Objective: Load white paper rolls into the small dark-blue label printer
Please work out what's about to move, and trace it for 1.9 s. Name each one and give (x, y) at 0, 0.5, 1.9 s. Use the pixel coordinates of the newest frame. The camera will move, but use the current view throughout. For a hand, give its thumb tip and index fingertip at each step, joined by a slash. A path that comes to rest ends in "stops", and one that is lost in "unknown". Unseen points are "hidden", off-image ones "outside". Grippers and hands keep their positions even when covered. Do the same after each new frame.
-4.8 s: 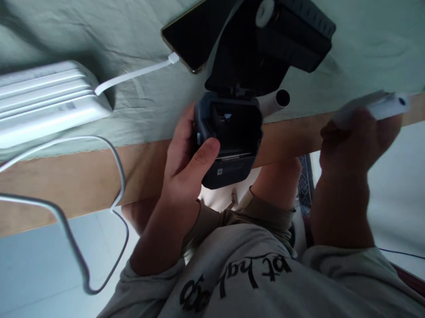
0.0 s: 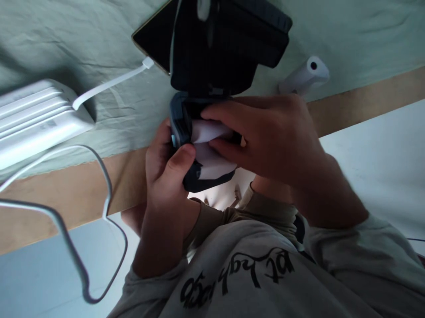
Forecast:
thick white paper roll: (305, 76) (305, 76) (242, 133)
thin white paper roll with wide black core: (211, 131) (285, 94) (251, 94)
left hand: (192, 144)/(197, 124) (190, 139)/(196, 119) (196, 150)/(188, 116)
right hand: (217, 139)/(208, 123) (258, 106)/(265, 93) (241, 158)/(249, 119)

